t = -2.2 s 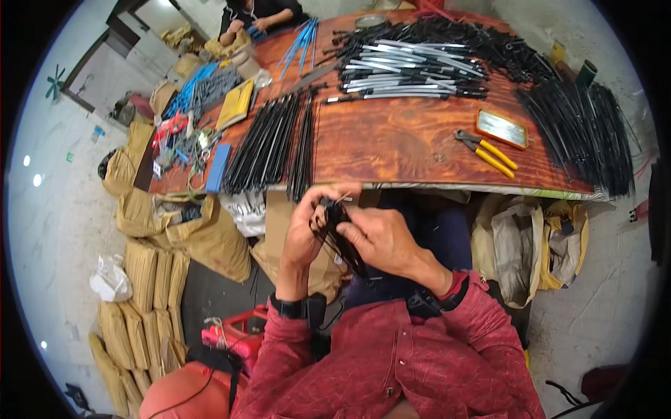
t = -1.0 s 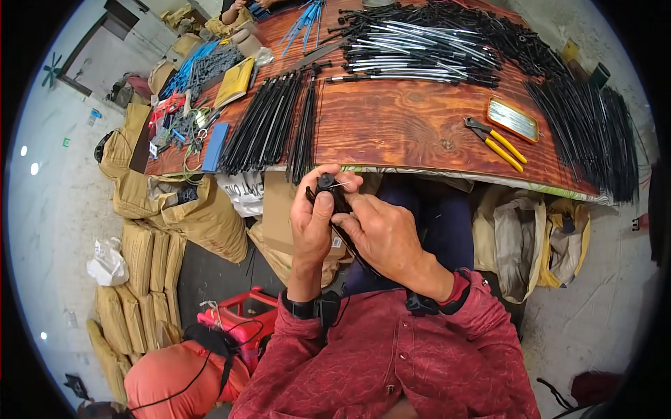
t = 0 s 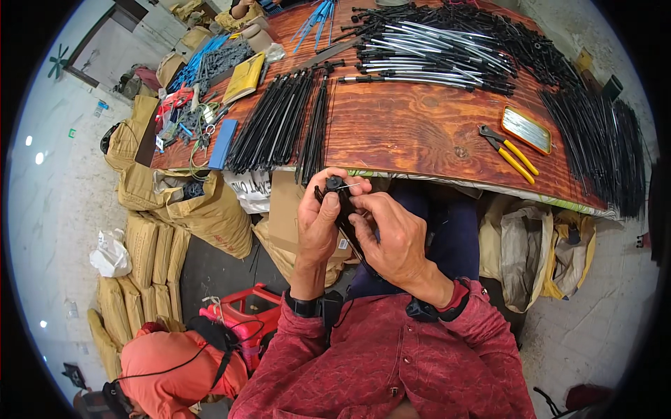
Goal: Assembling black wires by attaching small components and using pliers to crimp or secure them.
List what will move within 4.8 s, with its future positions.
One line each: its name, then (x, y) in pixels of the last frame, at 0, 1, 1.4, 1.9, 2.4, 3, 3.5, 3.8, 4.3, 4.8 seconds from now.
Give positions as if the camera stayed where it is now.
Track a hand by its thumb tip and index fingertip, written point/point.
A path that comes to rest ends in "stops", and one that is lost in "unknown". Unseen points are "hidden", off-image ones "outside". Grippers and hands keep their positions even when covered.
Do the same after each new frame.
black umbrella rib and shaft assembly: (347, 220) (346, 232) (341, 233) (343, 234) (346, 234) (350, 234) (354, 234) (359, 236) (365, 228) (368, 225)
left hand: (332, 198)/(344, 171) (340, 212)/(349, 181) (319, 217)/(335, 189) (323, 220)/(341, 172) (325, 219)/(339, 172) (335, 218)/(355, 179) (349, 217)/(364, 185) (358, 217)/(371, 188) (369, 203)/(376, 187) (368, 195)/(370, 181)
right hand: (355, 217)/(359, 203) (349, 220)/(357, 217) (350, 220)/(359, 206) (347, 225)/(355, 216) (346, 224)/(358, 216) (352, 225)/(363, 217) (364, 219)/(370, 216) (374, 226)/(375, 219) (380, 212)/(385, 207) (373, 223)/(380, 215)

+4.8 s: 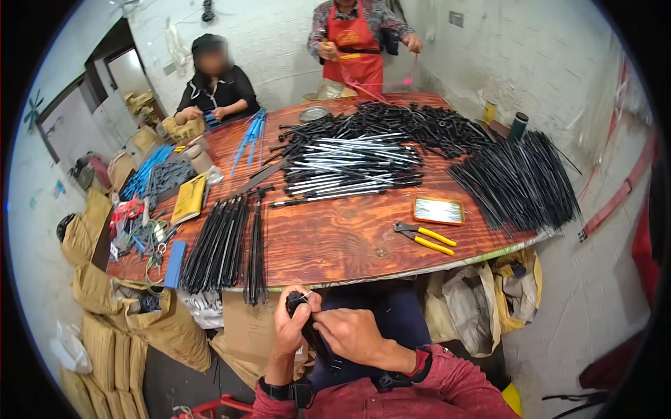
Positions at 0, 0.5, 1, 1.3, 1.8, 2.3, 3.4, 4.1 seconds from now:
black umbrella rib and shaft assembly: (311, 330) (325, 330) (331, 325) (323, 328) (323, 330) (323, 332) (321, 330) (327, 325)
yellow-handled pliers: (424, 237) (424, 237) (424, 237) (424, 237) (420, 236) (421, 239) (373, 297) (377, 287)
left hand: (306, 307)/(307, 295) (326, 308)/(324, 296) (335, 303)/(334, 291) (328, 309)/(328, 296) (329, 311)/(330, 299) (330, 311)/(331, 298) (330, 309)/(329, 292) (340, 309)/(339, 291)
right hand: (316, 327)/(320, 320) (332, 307)/(332, 290) (343, 292)/(341, 297) (415, 256)/(422, 248) (427, 257)/(433, 253) (422, 254)/(432, 242) (395, 305)/(382, 294) (397, 288)/(391, 274)

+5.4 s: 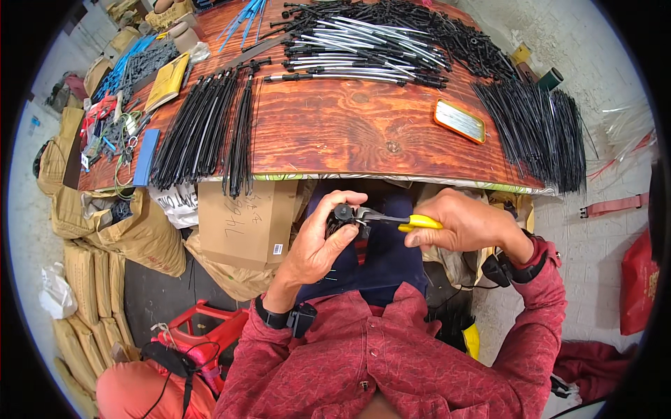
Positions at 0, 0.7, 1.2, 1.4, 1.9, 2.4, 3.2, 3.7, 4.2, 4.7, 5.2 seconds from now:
black umbrella rib and shaft assembly: (338, 235) (333, 235) (332, 234) (333, 237) (328, 236) (334, 239) (333, 233) (326, 236) (313, 232) (305, 231) (316, 228)
yellow-handled pliers: (404, 221) (398, 230) (397, 229) (398, 233) (388, 225) (394, 229) (390, 230) (382, 230) (360, 224) (346, 219) (363, 215)
left hand: (360, 229)/(357, 196) (353, 227)/(357, 202) (351, 227)/(354, 201) (353, 232)/(356, 202) (340, 217)/(340, 196) (346, 222)/(346, 195) (346, 220)/(346, 190) (332, 223)/(340, 194) (306, 209)/(318, 187) (293, 203)/(306, 182) (314, 201)/(319, 175)
right hand: (408, 246)/(422, 239) (404, 244)/(410, 260) (400, 240)/(406, 256) (407, 227)/(424, 261) (398, 260)/(398, 236) (409, 219)/(395, 261) (413, 215)/(392, 268) (402, 210)/(389, 272) (382, 207)/(369, 265) (369, 206)/(358, 257) (378, 228)/(385, 241)

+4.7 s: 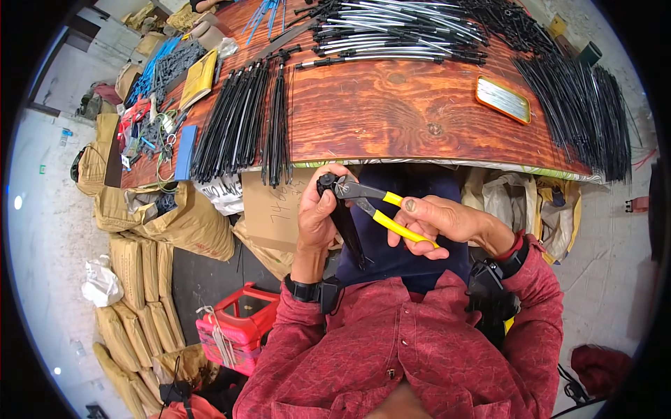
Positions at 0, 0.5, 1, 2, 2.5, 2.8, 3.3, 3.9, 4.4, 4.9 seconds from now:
black umbrella rib and shaft assembly: (343, 220) (354, 217) (354, 222) (359, 221) (357, 222) (356, 223) (352, 226) (359, 227) (359, 222) (360, 219)
yellow-handled pliers: (384, 208) (402, 204) (405, 214) (414, 218) (405, 224) (406, 224) (409, 226) (424, 218) (421, 212) (418, 212)
left hand: (329, 193)/(343, 170) (351, 190)/(357, 163) (355, 201)/(354, 173) (362, 206)/(368, 180) (357, 208)/(371, 181) (353, 204)/(369, 182) (369, 221)/(369, 183) (378, 222)/(377, 193) (377, 211)/(375, 185) (376, 207)/(375, 184)
right hand: (406, 195)/(397, 246) (416, 218)/(425, 230) (425, 207)/(425, 254) (437, 221)/(424, 231) (435, 216)/(417, 264) (434, 210)/(422, 267) (431, 223)/(429, 253) (442, 231)/(447, 244) (441, 226)/(423, 215) (436, 225)/(419, 212)

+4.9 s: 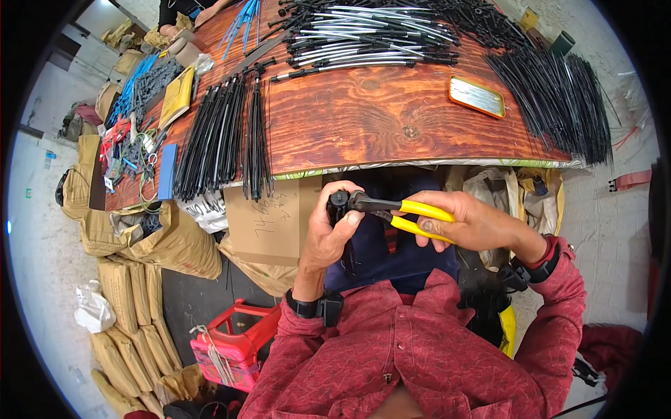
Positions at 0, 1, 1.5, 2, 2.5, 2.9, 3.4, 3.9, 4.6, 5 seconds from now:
black umbrella rib and shaft assembly: (343, 226) (336, 234) (345, 233) (336, 229) (340, 228) (327, 222) (328, 226) (396, 238) (359, 223) (340, 222)
yellow-handled pliers: (399, 214) (392, 213) (405, 212) (384, 209) (388, 207) (399, 156) (415, 135) stops
left hand: (358, 213)/(355, 190) (343, 210)/(340, 188) (357, 216)/(356, 196) (339, 206)/(342, 178) (346, 207)/(346, 181) (316, 185)/(311, 165) (239, 162)/(246, 150) (348, 225)/(378, 237) (345, 224)/(349, 208) (335, 224)/(332, 208)
right hand: (419, 225)/(401, 214) (416, 232)/(396, 216) (429, 224)/(412, 212) (407, 222)/(393, 215) (414, 224)/(401, 216) (414, 174)/(406, 162) (395, 210)/(394, 176) (373, 255)/(372, 245) (340, 242)/(353, 236) (332, 248)/(342, 229)

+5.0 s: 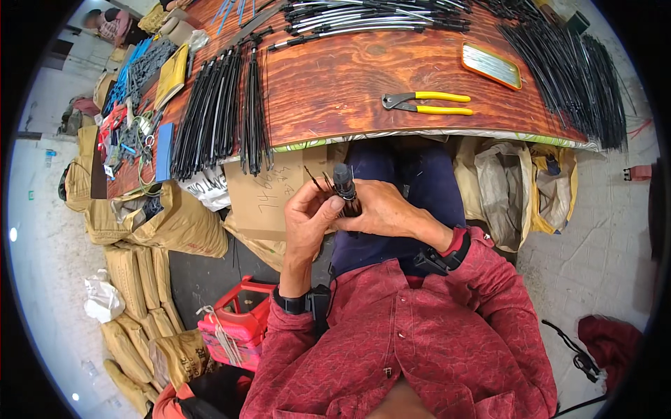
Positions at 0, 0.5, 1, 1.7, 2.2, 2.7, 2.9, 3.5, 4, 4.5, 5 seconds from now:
black umbrella rib and shaft assembly: (346, 195) (330, 201) (321, 211) (320, 217) (326, 217) (319, 210) (319, 209) (314, 208) (310, 207) (310, 209) (306, 216)
left hand: (340, 198)/(337, 180) (320, 205)/(318, 186) (317, 219)/(317, 201) (321, 225)/(323, 213) (327, 219)/(325, 207) (317, 214)/(311, 194) (318, 215)/(309, 194) (308, 212)/(299, 189) (303, 207)/(296, 193) (301, 210)/(295, 194) (296, 219)/(296, 195)
right hand: (337, 224)/(348, 203) (339, 224)/(342, 198) (331, 225)/(335, 206) (329, 223)/(337, 206) (331, 206)/(326, 196) (332, 210)/(329, 189) (330, 217)/(330, 200) (326, 219)/(329, 206) (319, 215)/(325, 205) (320, 215)/(323, 208) (322, 214)/(319, 208)

